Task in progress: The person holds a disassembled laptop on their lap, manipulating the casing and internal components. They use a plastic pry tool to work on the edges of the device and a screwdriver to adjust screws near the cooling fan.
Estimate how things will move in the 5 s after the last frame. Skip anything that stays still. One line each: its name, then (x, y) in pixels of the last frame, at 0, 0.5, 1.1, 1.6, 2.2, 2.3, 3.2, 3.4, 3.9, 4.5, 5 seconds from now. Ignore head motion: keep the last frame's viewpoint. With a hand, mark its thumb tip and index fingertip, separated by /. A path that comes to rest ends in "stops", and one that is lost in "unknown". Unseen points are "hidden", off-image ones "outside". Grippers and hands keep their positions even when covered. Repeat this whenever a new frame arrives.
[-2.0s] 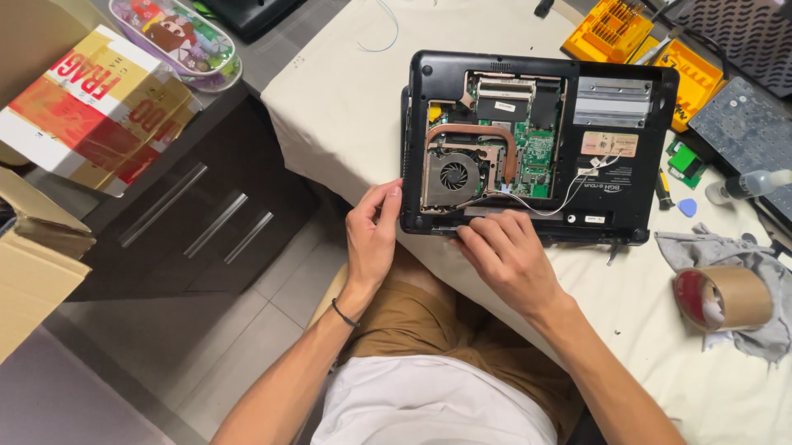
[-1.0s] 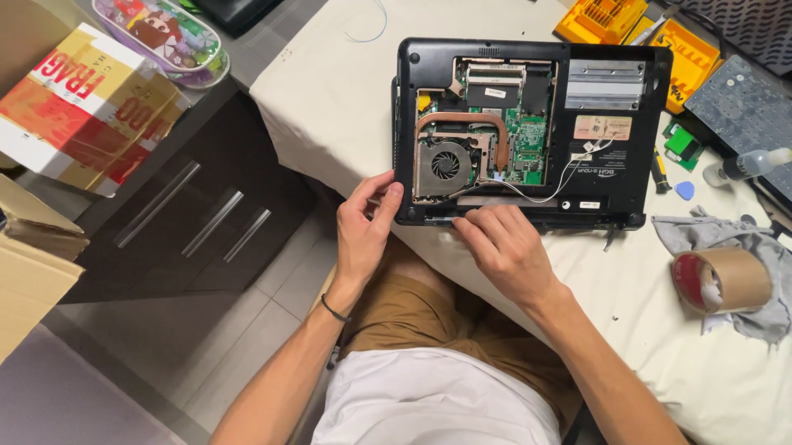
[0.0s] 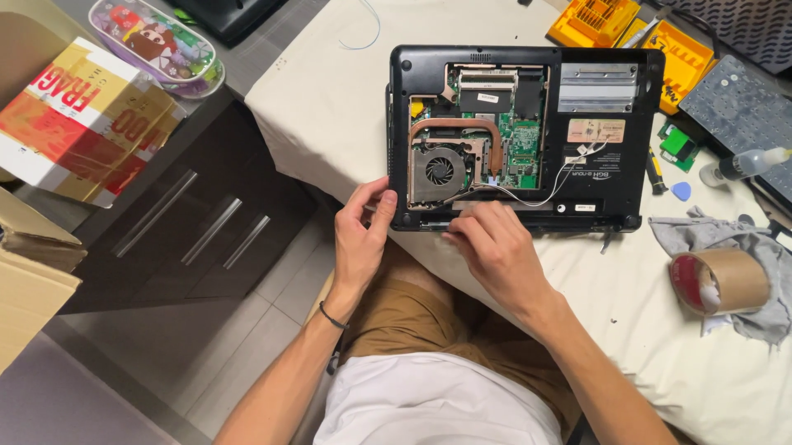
black laptop with exposed internals: (522, 138) (522, 138) (522, 138) (522, 138) (522, 138) (522, 138) (523, 145) (523, 146) (526, 165) (563, 184) (597, 199)
yellow and black pry tool with metal tips: hidden hidden hidden hidden hidden hidden (647, 247) (657, 230) (682, 270) (586, 367) (557, 374)
left hand: (393, 193)/(392, 180) (389, 193)/(393, 179) (386, 196)/(393, 178) (387, 198)/(394, 179) (388, 202)/(386, 194) (390, 199)/(387, 193) (426, 166)/(407, 151) (423, 173)/(408, 162) (425, 227)/(423, 224) (520, 292)/(509, 297) (540, 335)/(531, 331)
right hand: (450, 232)/(452, 230) (429, 231)/(425, 232) (426, 228)/(424, 232) (426, 230)/(425, 233) (461, 248)/(458, 245) (478, 254)/(476, 251) (635, 242)/(649, 228) (659, 248)/(666, 226) (676, 294)/(684, 270) (583, 384)/(564, 379) (556, 384)/(535, 374)

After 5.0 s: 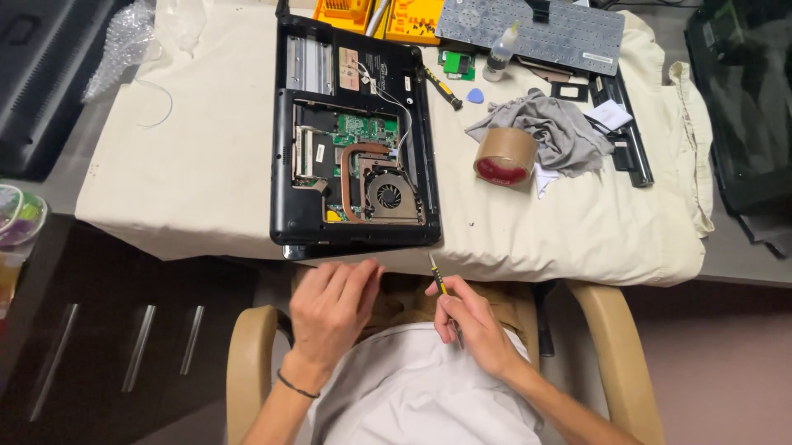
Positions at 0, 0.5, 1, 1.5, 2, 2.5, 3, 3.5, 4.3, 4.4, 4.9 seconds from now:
yellow and black pry tool with metal tips: (443, 290) (418, 277) (429, 278) (429, 278) (425, 290) (423, 279) (426, 279) (433, 286) (435, 280) stops
left hand: (381, 266)/(372, 267) (358, 233)/(362, 227) (367, 231)/(375, 229) (363, 238)/(367, 242) (375, 246)/(354, 263) (374, 247)/(355, 262) (361, 248)/(354, 263) (367, 247)/(354, 264) (374, 246)/(355, 264) stops
right hand: (444, 298)/(429, 301) (423, 287)/(405, 286) (433, 290)/(414, 287) (433, 290)/(416, 285) (425, 289)/(410, 282) (419, 280)/(410, 272) (424, 281)/(412, 277) (434, 284)/(420, 280) stops

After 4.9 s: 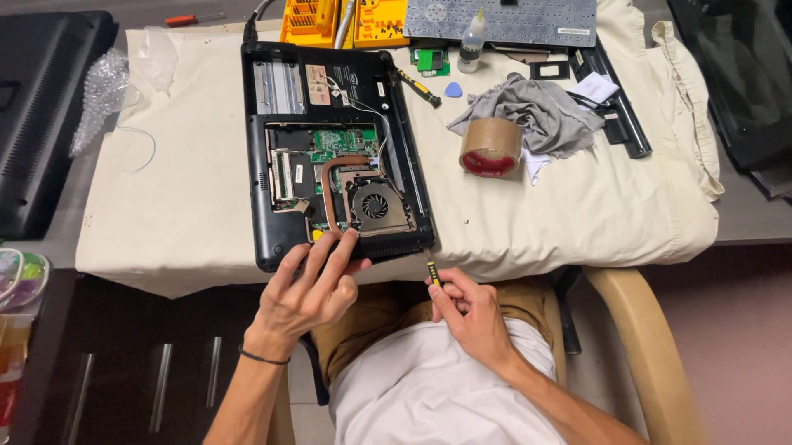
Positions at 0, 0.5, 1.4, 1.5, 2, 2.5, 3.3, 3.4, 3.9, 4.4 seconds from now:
black laptop with exposed internals: (335, 155) (320, 155) (324, 151) (325, 149) (325, 150) (325, 151) (318, 153) stops
yellow and black pry tool with metal tips: (437, 284) (415, 309) (417, 318) (420, 319) (422, 314) (422, 299) (403, 298) (400, 297) (397, 292) (397, 290)
left hand: (368, 262)/(346, 281) (332, 271)/(302, 291) (321, 265)/(343, 252) (323, 264)/(344, 253) (321, 264)/(343, 251) (320, 264)/(343, 251) (305, 270)/(326, 258) (301, 269)/(321, 257) stops
right hand: (435, 290)/(426, 284) (411, 309)/(406, 288) (405, 292)/(394, 281) (408, 287)/(393, 279) (406, 286)/(397, 281) (406, 286)/(400, 278) (394, 294)/(385, 284) (393, 294)/(384, 284) (394, 290)/(380, 276) (392, 290)/(380, 275)

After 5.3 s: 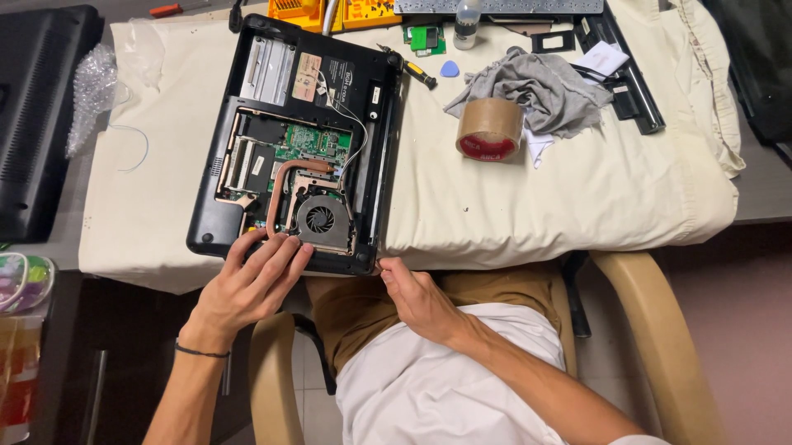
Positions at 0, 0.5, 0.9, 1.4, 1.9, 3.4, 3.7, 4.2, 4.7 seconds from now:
black laptop with exposed internals: (299, 146) (300, 146) (300, 146) (298, 147) (295, 148) (281, 150) (275, 143) (268, 147) (278, 148)
yellow and black pry tool with metal tips: (387, 276) (388, 275) (388, 274) (388, 275) (387, 272) (511, 177) stops
left hand: (291, 261)/(309, 247) (291, 262)/(310, 248) (292, 260)/(310, 248) (296, 257)/(310, 248) (292, 258)/(307, 250) (309, 244)/(269, 249) (264, 239)/(237, 236) (219, 225)/(195, 206) (215, 223)/(182, 206)
right hand: (389, 274)/(380, 276) (388, 272)/(381, 276) (389, 272)/(381, 276) (389, 272)/(381, 277) (389, 272)/(382, 274) (368, 121)/(360, 92) (352, 54)/(356, 38) (364, 103)/(377, 76) (385, 126)/(395, 95)

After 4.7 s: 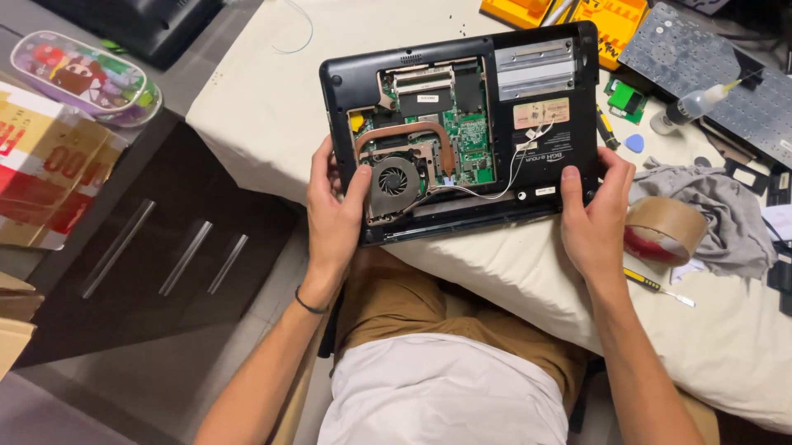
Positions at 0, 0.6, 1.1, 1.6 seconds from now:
left hand: (369, 168)/(340, 132) (357, 202)/(334, 165) (350, 197)/(328, 160) (345, 198)/(330, 163)
right hand: (571, 171)/(597, 149) (584, 169)/(596, 161) (589, 167)/(593, 175) (597, 172)/(595, 181)

